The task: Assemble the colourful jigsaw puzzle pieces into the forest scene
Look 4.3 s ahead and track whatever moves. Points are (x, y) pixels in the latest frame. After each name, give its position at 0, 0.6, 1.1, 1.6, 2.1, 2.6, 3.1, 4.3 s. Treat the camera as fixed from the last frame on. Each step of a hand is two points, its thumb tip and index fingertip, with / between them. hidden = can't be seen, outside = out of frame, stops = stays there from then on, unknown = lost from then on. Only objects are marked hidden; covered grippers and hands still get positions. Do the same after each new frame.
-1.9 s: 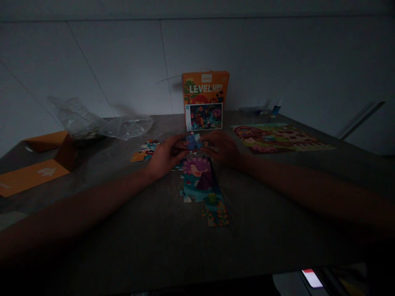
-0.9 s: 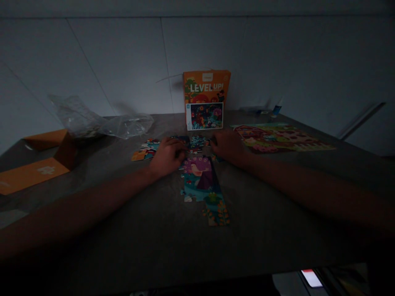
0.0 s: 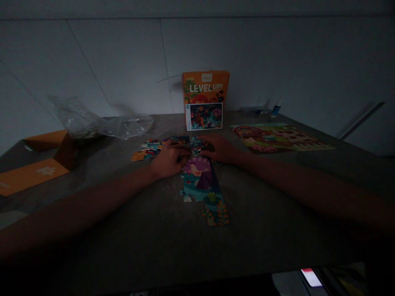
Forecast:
orange, white and navy puzzle piece: hidden hidden (181, 142) (181, 142) (181, 142) (180, 144) (184, 147) (193, 150)
left hand: (187, 157)/(193, 157) (187, 157)/(194, 157) (183, 154)/(188, 154) (178, 151)/(176, 137) (179, 150)/(173, 138) (178, 150)/(178, 144) (176, 150)/(180, 149) (186, 149)/(188, 151)
right hand: (200, 154)/(196, 140) (198, 152)/(197, 147) (208, 139)/(214, 141) (198, 149)/(196, 150) (204, 149)/(204, 149) (205, 149)/(205, 149) (204, 147)/(203, 148) (197, 154)/(189, 147)

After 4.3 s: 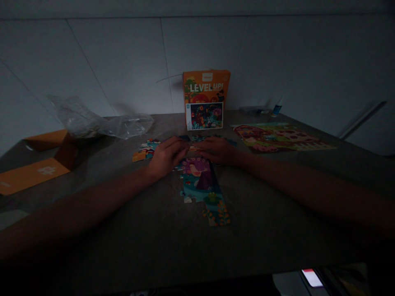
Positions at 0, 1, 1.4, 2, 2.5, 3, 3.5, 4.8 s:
orange, white and navy puzzle piece: (193, 150) (202, 145) (201, 146) (201, 146) hidden hidden hidden hidden
red and orange puzzle piece: hidden (181, 146) (181, 146) (181, 148) (190, 154) (191, 154) (190, 151) hidden
left hand: (187, 148)/(189, 151) (175, 144)/(168, 145) (180, 150)/(171, 146) (181, 144)/(182, 139) (188, 148)/(190, 148) (188, 148)/(190, 149) (184, 146)/(186, 145) (189, 155)/(193, 153)
right hand: (198, 154)/(189, 147) (204, 142)/(204, 146) (205, 144)/(210, 151) (201, 146)/(201, 146) (197, 155)/(197, 151) (198, 153)/(196, 151) (200, 148)/(202, 149) (196, 155)/(201, 149)

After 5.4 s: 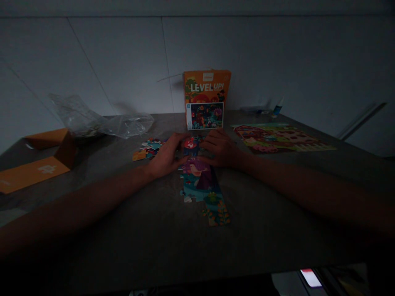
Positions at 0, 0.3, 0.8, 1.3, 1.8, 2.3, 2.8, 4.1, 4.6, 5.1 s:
red mushroom and blue puzzle piece: (191, 146) (194, 151) (205, 142) (204, 142) hidden hidden hidden hidden hidden hidden
white rabbit puzzle piece: hidden hidden hidden hidden (184, 142) (192, 152) (193, 150) (189, 160) (200, 207) (200, 212)
left hand: (190, 156)/(191, 137) (192, 160)/(196, 146) (157, 142)/(165, 134) (171, 145)/(169, 142) (180, 140)/(182, 140) (192, 150)/(189, 146) (189, 147)/(190, 147) (189, 158)/(187, 154) (194, 207)/(198, 195) (186, 234)/(200, 218)
right hand: (197, 157)/(200, 149) (200, 152)/(202, 154) (214, 137)/(216, 139) (208, 138)/(211, 138) (200, 146)/(199, 141) (198, 158)/(197, 155) (198, 156)/(199, 156) (197, 164)/(202, 161) stops

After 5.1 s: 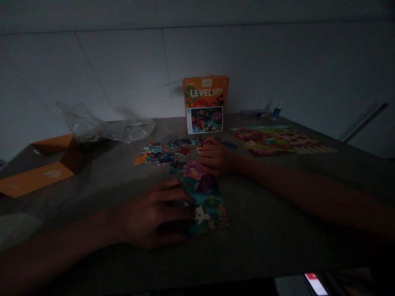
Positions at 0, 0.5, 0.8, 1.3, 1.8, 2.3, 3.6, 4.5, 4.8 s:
white rabbit puzzle piece: (200, 215) (198, 213) (189, 196) (205, 147) stops
light turquoise puzzle piece: hidden hidden hidden hidden hidden (154, 153) (179, 178) (181, 176) (181, 174)
left hand: (187, 237)/(200, 221) (189, 231)/(200, 206) (184, 209)/(195, 193) (138, 152)/(137, 148) (152, 154)/(142, 146) (160, 156)/(159, 152) (172, 185)/(183, 171) (171, 181)/(183, 170) (172, 176)/(180, 157)
right hand: (198, 165)/(204, 165) (199, 165)/(204, 166) (193, 205)/(202, 198) (208, 144)/(210, 147) (207, 147)/(212, 143) (206, 146)/(208, 141) (187, 182)/(190, 183) (189, 178)/(195, 180) (189, 175)/(189, 178)

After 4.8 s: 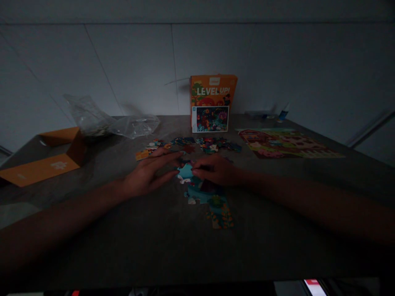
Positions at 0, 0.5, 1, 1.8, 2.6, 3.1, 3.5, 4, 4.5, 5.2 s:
light turquoise puzzle piece: (186, 172) (186, 169) (187, 175) (189, 176) (198, 210) (201, 213) (201, 214) (199, 213) (198, 213) (183, 197)
left hand: (176, 173)/(185, 155) (178, 172)/(182, 162) (178, 173)/(185, 167) (182, 187)/(185, 172) (189, 223)/(194, 205) (188, 234)/(198, 216) (187, 230)/(199, 220) (191, 232)/(203, 203) (192, 233)/(200, 203) (174, 199)/(182, 187)
right hand: (193, 173)/(193, 176) (194, 173)/(189, 167) (193, 177)/(188, 171) (194, 174)/(192, 170) (197, 174)/(189, 170) stops

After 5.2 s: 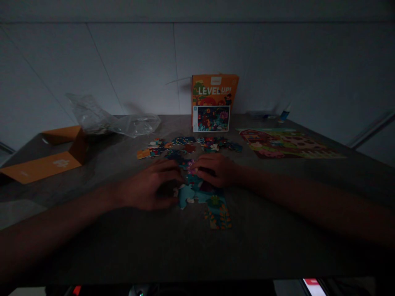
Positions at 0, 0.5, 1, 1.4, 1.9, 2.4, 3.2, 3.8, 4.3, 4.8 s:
light turquoise puzzle piece: (185, 196) (180, 191) (177, 188) (179, 193) stops
left hand: (175, 197)/(183, 186) (174, 199)/(177, 185) (176, 198)/(180, 181) (175, 202)/(183, 197) (175, 204)/(187, 187) (168, 206)/(185, 188) (170, 197)/(178, 193) (172, 194)/(174, 190) (172, 196)/(168, 191) (174, 199)/(170, 191)
right hand: (196, 174)/(191, 171) (196, 174)/(191, 172) (196, 174)/(191, 173) (195, 174)/(191, 172) (195, 173)/(192, 173) (196, 174)/(192, 173) (199, 178)/(198, 181) (201, 178)/(207, 181) stops

